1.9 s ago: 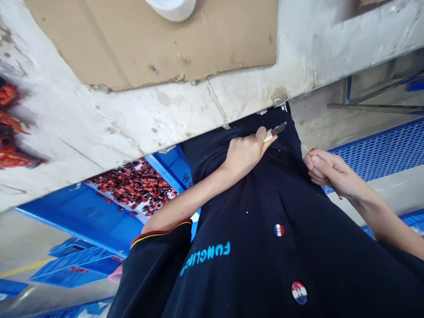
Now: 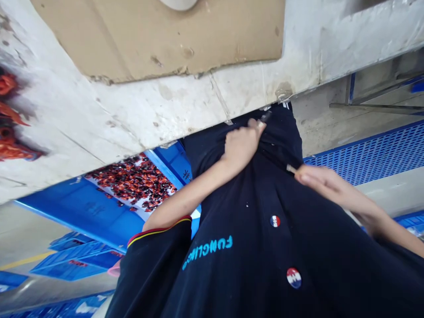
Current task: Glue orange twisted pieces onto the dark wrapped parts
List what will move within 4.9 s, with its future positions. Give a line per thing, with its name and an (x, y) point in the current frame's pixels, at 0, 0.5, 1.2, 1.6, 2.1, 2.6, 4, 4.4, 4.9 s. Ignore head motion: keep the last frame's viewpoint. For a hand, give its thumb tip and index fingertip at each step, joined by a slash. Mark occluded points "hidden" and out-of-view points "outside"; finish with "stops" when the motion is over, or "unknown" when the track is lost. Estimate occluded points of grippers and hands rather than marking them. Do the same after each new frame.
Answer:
knife with white wrapped handle: (257, 125) (280, 145) (272, 135) (278, 139) (279, 142) (282, 146) (280, 143) (278, 143) (276, 147)
thin wooden stick: (295, 171) (302, 149) (302, 138) (297, 143) (299, 148) (307, 153) (299, 147) (299, 147) (295, 139)
left hand: (270, 131)/(256, 135) (289, 150)/(271, 144) (285, 138)/(267, 134) (284, 141)/(267, 139) (276, 140)/(268, 140) (280, 143)/(270, 142) (297, 151)/(278, 146) (298, 146)/(275, 152) (293, 154)/(275, 154)
right hand: (305, 162)/(306, 174) (300, 150)/(300, 164) (303, 141)/(295, 148) (297, 145)/(294, 157) (302, 151)/(299, 162) (309, 156)/(307, 168) (300, 148)/(299, 160) stops

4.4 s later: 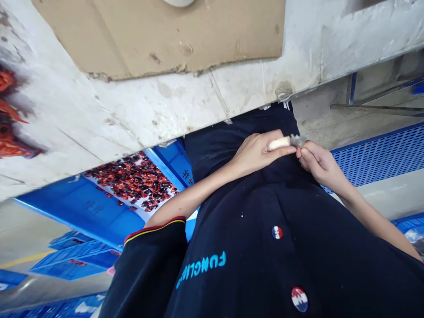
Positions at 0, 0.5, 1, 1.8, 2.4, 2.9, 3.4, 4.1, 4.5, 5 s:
knife with white wrapped handle: (279, 143) (277, 147) (252, 120) (252, 123) (272, 144) (269, 139) (272, 144) (270, 146) stops
thin wooden stick: (299, 148) (295, 140) (300, 153) (299, 155) (298, 143) (299, 140) (298, 141) (314, 159) (296, 148) (291, 152)
left hand: (299, 146)/(275, 152) (294, 155)/(276, 155) (286, 128)/(265, 144) (288, 133)/(265, 144) (296, 151)/(272, 153) (292, 147)/(269, 150) (295, 153)/(273, 152) unknown
right hand: (300, 150)/(298, 161) (301, 148)/(298, 161) (303, 155)/(300, 166) (302, 157)/(299, 165) (298, 149)/(295, 159) (300, 147)/(296, 157) (297, 145)/(291, 154) (308, 160)/(305, 169) (297, 150)/(289, 153) (292, 151)/(286, 157)

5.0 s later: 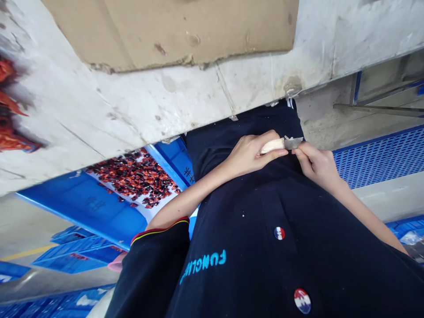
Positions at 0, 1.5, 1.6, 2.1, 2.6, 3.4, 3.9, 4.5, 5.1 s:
knife with white wrapped handle: (273, 146) (269, 135) (271, 136) (274, 144) (269, 134) (275, 142) (271, 132) (272, 141) (268, 131)
thin wooden stick: (295, 151) (310, 154) (312, 147) (295, 147) (302, 142) (297, 147) (312, 147) (296, 143) (307, 148)
left hand: (294, 155)/(276, 152) (284, 134)/(269, 135) (288, 140)/(272, 139) (293, 152)/(275, 146) (288, 141)/(272, 142) (293, 149)/(275, 146) (286, 134)/(270, 138) (290, 150)/(275, 147) (283, 135)/(268, 138)
right hand: (295, 151)/(289, 156) (309, 157)/(301, 161) (309, 154)/(301, 158) (295, 148)/(291, 158) (302, 151)/(296, 158) (298, 149)/(290, 152) (313, 154)/(304, 160) (296, 146)/(287, 145) (309, 156)/(300, 159)

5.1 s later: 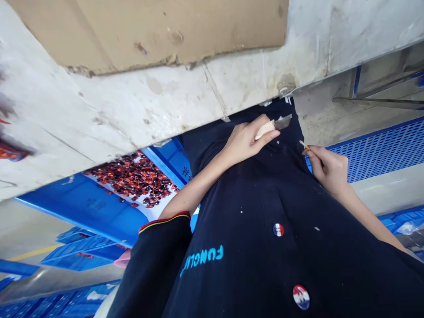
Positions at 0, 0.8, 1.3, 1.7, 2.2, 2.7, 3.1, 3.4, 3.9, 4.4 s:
knife with white wrapped handle: (265, 130) (265, 139) (266, 139) (266, 140) (265, 142) (265, 141) (267, 139) (269, 143) (268, 142) (256, 124)
thin wooden stick: (305, 147) (294, 140) (295, 140) (296, 140) (302, 138) (298, 141) (302, 139) (303, 146) (300, 143) (302, 155)
left hand: (280, 135)/(265, 137) (285, 149)/(267, 148) (287, 148)/(266, 149) (286, 147)/(266, 148) (286, 152)/(267, 150) (286, 150)/(268, 149) (287, 147)/(269, 148) (287, 148)/(269, 147) (286, 149)/(271, 148) (279, 128)/(261, 137)
right hand: (307, 155)/(298, 158) (294, 144)/(286, 142) (295, 143)/(287, 142) (297, 144)/(289, 144) (302, 142)/(294, 141) (300, 145)/(292, 145) (304, 146)/(296, 145) (309, 155)/(301, 155) (299, 146)/(290, 145) (302, 152)/(294, 153)

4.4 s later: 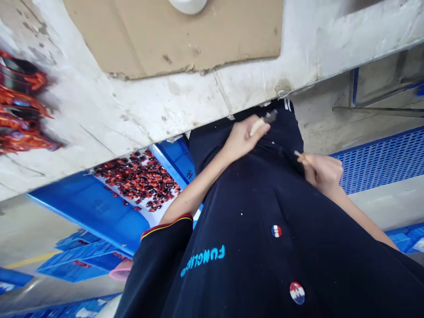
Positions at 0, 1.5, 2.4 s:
knife with white wrapped handle: (256, 126) (242, 283) hidden
thin wooden stick: (301, 156) (327, 233) (319, 188)
left hand: (278, 129)/(261, 139) (294, 293)/(265, 214) unknown
right hand: (300, 153)/(293, 155) (311, 231)/(311, 202) unknown

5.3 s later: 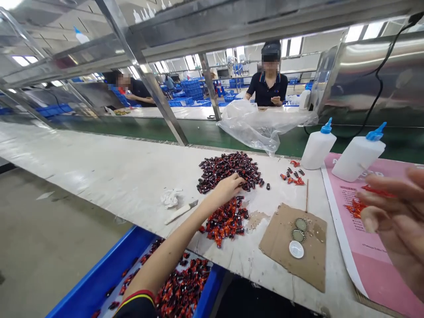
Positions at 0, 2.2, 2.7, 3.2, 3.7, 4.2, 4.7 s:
thin wooden stick: hidden (349, 280) (350, 284) (364, 279) (338, 258) (339, 266) (347, 256)
small dark wrapped part: hidden hidden hidden (241, 227) (264, 243) (273, 245) (283, 250)

